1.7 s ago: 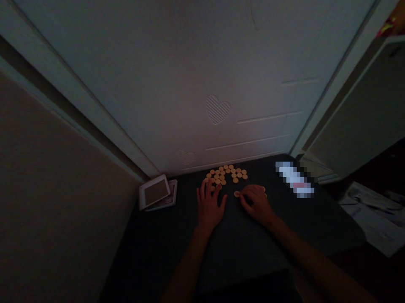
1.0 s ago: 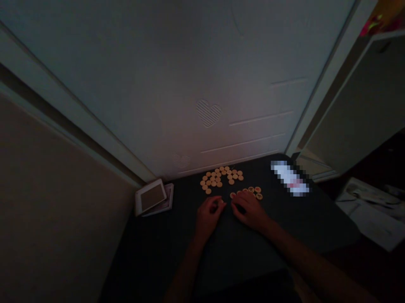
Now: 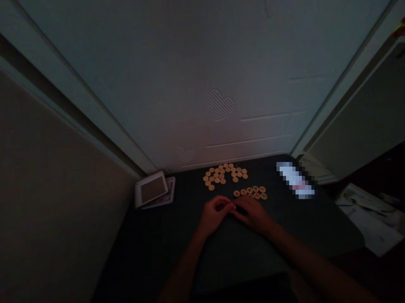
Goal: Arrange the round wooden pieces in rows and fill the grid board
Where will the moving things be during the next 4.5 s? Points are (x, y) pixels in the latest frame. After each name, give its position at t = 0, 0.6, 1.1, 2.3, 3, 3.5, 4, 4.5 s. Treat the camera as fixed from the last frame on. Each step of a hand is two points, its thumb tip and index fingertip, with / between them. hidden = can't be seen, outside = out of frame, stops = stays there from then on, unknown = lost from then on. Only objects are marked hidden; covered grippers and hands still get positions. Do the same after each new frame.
round wooden chess piece: (232, 207) (231, 206) (234, 202) (246, 199) (246, 197) (246, 198) (247, 198) (248, 195)
round wooden chess piece: (223, 171) (223, 171) (223, 171) (223, 171) (223, 171) (223, 171) (223, 171) (225, 180)
left hand: (233, 206)/(231, 203) (232, 203)/(231, 200) (232, 203)/(234, 197) (233, 205)/(235, 201) (222, 198)/(225, 193) (221, 197)/(224, 194) (230, 187)/(233, 178) (228, 182)/(234, 175)
right hand: (233, 212)/(232, 206) (234, 210)/(231, 202) (236, 207)/(232, 202) (248, 201)/(246, 196) (247, 202)/(244, 193) (245, 204)/(242, 194) (247, 200)/(245, 193) (252, 192)/(251, 191)

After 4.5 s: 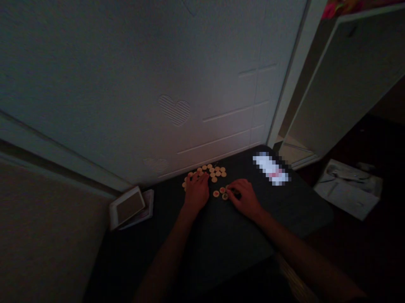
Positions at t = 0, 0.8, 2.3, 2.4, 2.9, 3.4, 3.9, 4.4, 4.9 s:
round wooden chess piece: (203, 185) (209, 202) (214, 206) (215, 205) stops
round wooden chess piece: (223, 169) (223, 169) (223, 169) (223, 169) (223, 169) (223, 169) (223, 169) (223, 170) (232, 170)
left hand: (207, 186)/(213, 177) (211, 206)/(213, 195) (217, 208)/(215, 203) (216, 207)/(214, 203) (215, 207)/(217, 203) (209, 204)/(212, 202) (212, 208)/(216, 200) stops
right hand: (229, 192)/(228, 191) (226, 203)/(221, 202) (223, 210)/(216, 203) (223, 209)/(217, 199) (221, 210)/(217, 205) (221, 208)/(217, 205) (221, 209)/(216, 205) (226, 172)/(219, 170) (234, 172)/(230, 171)

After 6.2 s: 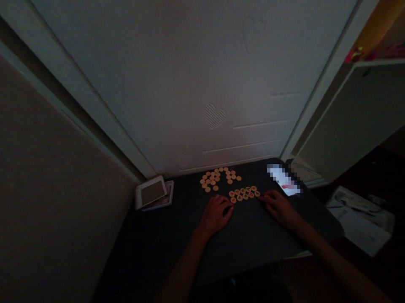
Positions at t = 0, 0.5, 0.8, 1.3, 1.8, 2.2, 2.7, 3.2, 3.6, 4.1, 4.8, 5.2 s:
left hand: (232, 209)/(235, 208) (231, 208)/(234, 205) (231, 208)/(234, 205) (227, 204)/(229, 204) (219, 196)/(221, 197) (225, 200)/(223, 197) (222, 197)/(222, 196) (224, 200)/(221, 196) stops
right hand: (268, 206)/(259, 199) (265, 205)/(258, 199) (258, 210)/(252, 203) (246, 204)/(241, 201) (225, 197)/(223, 194) (227, 201)/(221, 196) (225, 203)/(221, 195) (224, 204)/(220, 196) (224, 204)/(220, 196) (224, 203)/(221, 195) (223, 205)/(219, 193) (225, 203)/(223, 196)

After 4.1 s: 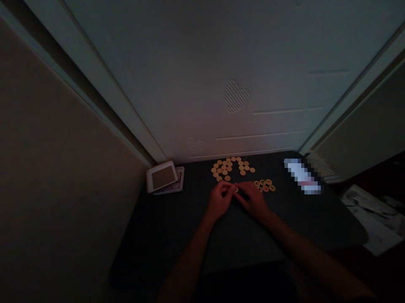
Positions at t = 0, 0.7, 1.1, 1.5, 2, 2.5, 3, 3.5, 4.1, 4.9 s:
right hand: (237, 194)/(235, 186) (236, 196)/(232, 184) (238, 194)/(236, 186) (237, 196)/(233, 187) (238, 194)/(233, 184) (241, 192)/(239, 181) (249, 186)/(246, 179) (257, 182)/(255, 175) (263, 177)/(263, 173) (252, 165)/(248, 160)

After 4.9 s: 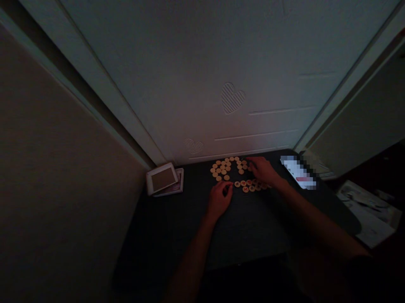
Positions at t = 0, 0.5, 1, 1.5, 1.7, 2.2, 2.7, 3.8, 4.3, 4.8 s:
round wooden chess piece: (237, 158) (240, 157) (238, 157) (239, 157) (241, 157) (249, 155) (239, 185) (237, 191) (232, 191) (239, 191)
left hand: (231, 188)/(234, 185) (231, 188)/(233, 186) (231, 188)/(234, 186) (231, 189)/(234, 186) (231, 188)/(234, 186) (231, 188)/(234, 186) (231, 187)/(234, 184) (238, 193)/(234, 193) (232, 186)/(231, 182) (239, 194)/(239, 195)
right hand: (250, 164)/(246, 159) (248, 162)/(241, 160) (245, 161)/(236, 160) (245, 161)/(238, 159) (245, 159)/(241, 159) (251, 159)/(247, 156) (240, 190)/(237, 185) (239, 197)/(233, 188) (260, 184)/(256, 180) (257, 186)/(252, 183)

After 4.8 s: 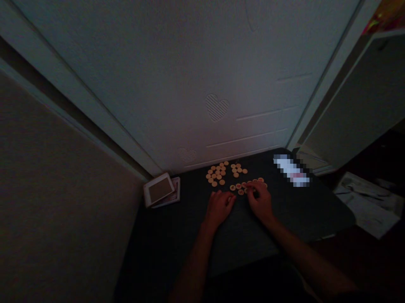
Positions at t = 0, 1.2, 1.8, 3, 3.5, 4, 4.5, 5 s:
round wooden chess piece: (222, 182) (222, 182) (222, 182) (222, 182) (222, 183) (222, 186) (223, 190) (232, 194)
left hand: (235, 198)/(235, 199) (229, 198)/(231, 197) (214, 190)/(216, 180) (223, 193)/(225, 189) (226, 191)/(228, 185) (219, 189)/(219, 183) (223, 190)/(222, 188) (234, 196)/(233, 192)
right hand: (250, 188)/(245, 186) (241, 202)/(233, 200) (240, 204)/(234, 207) (239, 206)/(234, 208) (239, 206)/(234, 208) (240, 206)/(234, 208) (240, 203)/(234, 202) (239, 201)/(233, 195)

